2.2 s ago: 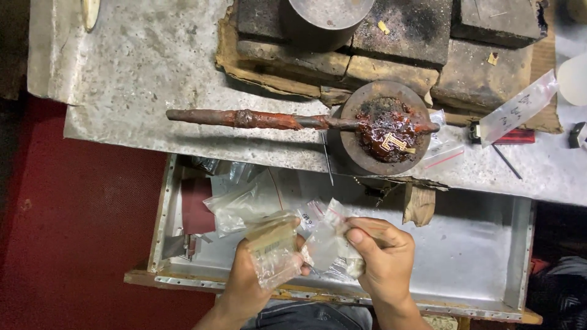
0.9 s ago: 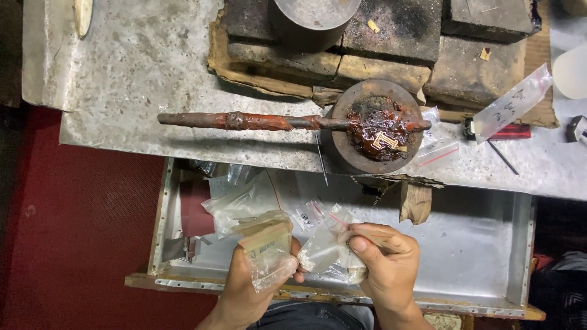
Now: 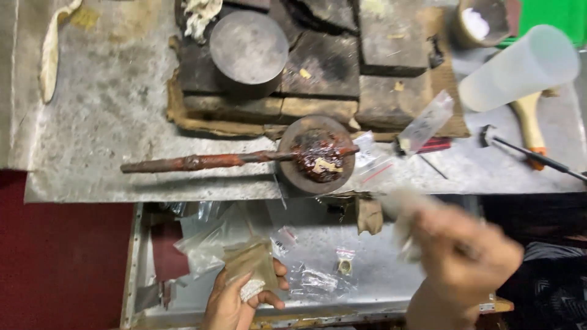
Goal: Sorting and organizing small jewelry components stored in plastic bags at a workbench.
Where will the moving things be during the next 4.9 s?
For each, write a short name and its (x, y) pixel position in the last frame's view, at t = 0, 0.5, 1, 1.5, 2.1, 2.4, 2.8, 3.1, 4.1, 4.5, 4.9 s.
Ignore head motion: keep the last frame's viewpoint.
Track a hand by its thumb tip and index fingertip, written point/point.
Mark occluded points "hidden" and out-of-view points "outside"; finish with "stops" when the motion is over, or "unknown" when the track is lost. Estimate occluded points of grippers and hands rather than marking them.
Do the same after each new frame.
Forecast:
small clear zip bag of tiny stones: (404, 209) (389, 66) stops
stack of yellowed small zip bags: (250, 268) (251, 263) (284, 259) (300, 267) (342, 246) (346, 248) (355, 247) (299, 280) (338, 257) (323, 265) (323, 253)
small zip bag of white pieces: hidden hidden hidden hidden (306, 268) (291, 257) (271, 240) (271, 240) (288, 237) (293, 246) hidden
left hand: (253, 267)/(270, 250) (250, 263)/(268, 249) (273, 260)/(281, 253) (296, 284)/(302, 260) (268, 266)/(278, 239) (258, 255)/(264, 234) (248, 250)/(254, 238) (282, 272)/(295, 260) (283, 244)/(283, 217) (289, 255)/(293, 244) (297, 258)/(295, 224)
right hand: (420, 218)/(421, 220) (463, 61)/(471, 47) (288, 270)/(284, 260) (302, 265)/(295, 251) (344, 244)/(343, 236) (352, 242)/(351, 233) (360, 246)/(358, 238) (304, 279)/(296, 270) (345, 259)/(336, 244) (328, 264)/(322, 248) (322, 256)/(323, 239)

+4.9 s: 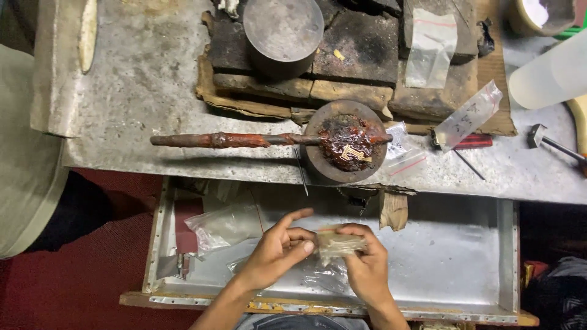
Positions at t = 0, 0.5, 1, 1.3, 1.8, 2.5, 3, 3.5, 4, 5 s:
stack of yellowed small zip bags: (339, 245) (324, 264) (323, 254) (333, 248) (308, 253) (269, 242) (242, 234) (260, 242) (232, 231) hidden
large clear zip bag: (225, 226) (225, 226) (225, 226) (250, 225) (281, 256) (289, 253) (243, 234) (259, 242) (235, 232) hidden
long zip bag with handwritten numbers: (467, 116) (467, 116) (467, 116) (467, 116) (467, 116) (467, 116) (467, 116) (467, 116) (467, 116) (529, 83)
left hand: (313, 247)/(313, 212) (303, 261)/(320, 250) (298, 263)/(289, 223) (256, 246)/(243, 207) (288, 288)/(291, 218) (290, 256)/(293, 214) (252, 245)/(233, 206) (269, 254)/(253, 217) (248, 242)/(220, 195) unknown
right hand: (338, 247)/(340, 231) (344, 265)/(318, 251) (323, 255)/(317, 245) (333, 245)/(329, 236) (311, 249)/(302, 246) (295, 262)/(286, 251) (318, 245)/(320, 242) (304, 245)/(310, 240) (331, 261)/(343, 258) outside/(582, 67)

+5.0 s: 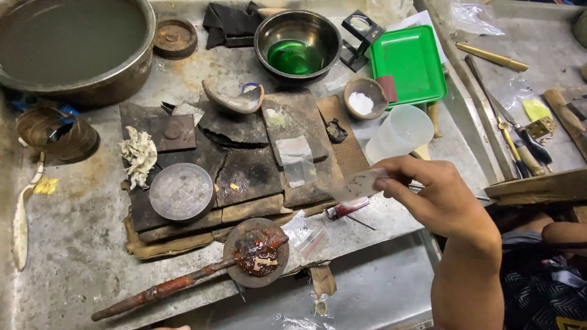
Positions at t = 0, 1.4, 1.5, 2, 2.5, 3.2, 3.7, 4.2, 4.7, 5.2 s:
small clear zip bag of tiny stones: (296, 161) (282, 164) (251, 184) (191, 200) (141, 168) (167, 159) (158, 165) (158, 177) (166, 183) (172, 180)
right hand: (380, 183)/(373, 173) (273, 172)/(284, 160) (250, 185)/(260, 164) (194, 178)/(195, 166) (155, 156)/(158, 150) (176, 164)/(182, 161) (167, 168)/(154, 161) (157, 172)/(152, 171) (151, 178)/(186, 185) (172, 205)/(158, 176)

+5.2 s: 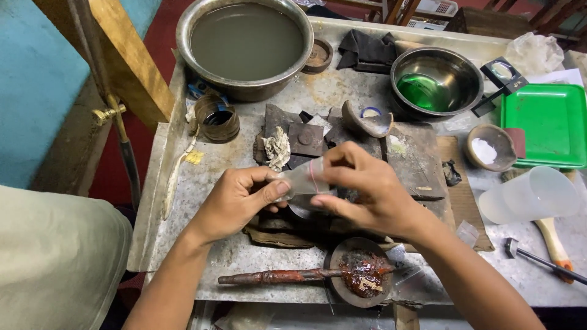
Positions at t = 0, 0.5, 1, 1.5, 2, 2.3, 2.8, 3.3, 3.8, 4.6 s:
small clear zip bag of tiny stones: (305, 180) (303, 187) (302, 187) (297, 182) (288, 176) (289, 178) (282, 177) (283, 178) (284, 181) (280, 180)
left hand: (285, 190)/(293, 190) (280, 184)/(285, 162) (277, 184)/(284, 160) (281, 181)/(285, 165) (275, 172)/(274, 162) (273, 177)/(273, 169) (267, 177)/(266, 171) (266, 179)/(265, 173) (267, 180)/(265, 172) (269, 184)/(267, 166)
right hand: (316, 204)/(310, 175) (317, 236)/(298, 186) (314, 253)/(299, 186) (309, 242)/(291, 178) (310, 230)/(297, 182) (318, 229)/(303, 185) (342, 208)/(313, 187) (355, 194)/(318, 177) (346, 204)/(313, 189) (322, 189)/(320, 182)

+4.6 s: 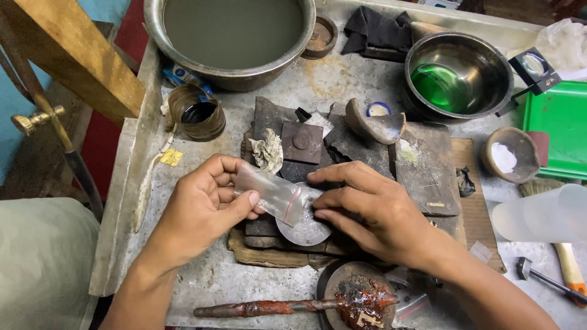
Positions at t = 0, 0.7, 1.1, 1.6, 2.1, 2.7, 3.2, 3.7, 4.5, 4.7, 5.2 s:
right hand: (320, 216)/(317, 205) (355, 213)/(337, 203) (350, 207)/(321, 202) (361, 201)/(330, 193) (356, 201)/(326, 195) (333, 209)/(292, 199) (315, 226)/(281, 206) (348, 206)/(309, 201) (347, 208)/(315, 202) (342, 209)/(313, 202) (346, 205)/(316, 202)

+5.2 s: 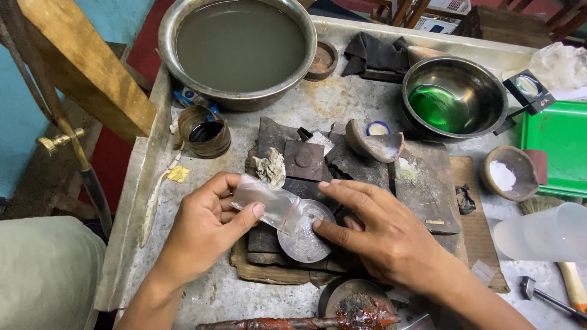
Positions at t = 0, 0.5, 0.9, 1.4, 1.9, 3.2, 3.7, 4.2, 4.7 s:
small clear zip bag of tiny stones: (268, 204) (270, 210) (265, 222) (254, 229) (256, 263) (275, 273) (280, 268) stops
left hand: (261, 212)/(259, 188) (272, 230)/(275, 187) (287, 243)/(278, 193) (277, 248)/(264, 198) (279, 275)/(260, 239) (295, 271)/(272, 229) (299, 267)/(273, 225) (301, 270)/(272, 225) (302, 273)/(274, 226)
right hand: (345, 223)/(317, 219) (324, 220)/(289, 207) (319, 241)/(285, 221) (352, 227)/(317, 220) (354, 238)/(318, 223) (336, 277)/(314, 246) (339, 258)/(315, 224) (320, 269)/(294, 233) (321, 273)/(294, 240)

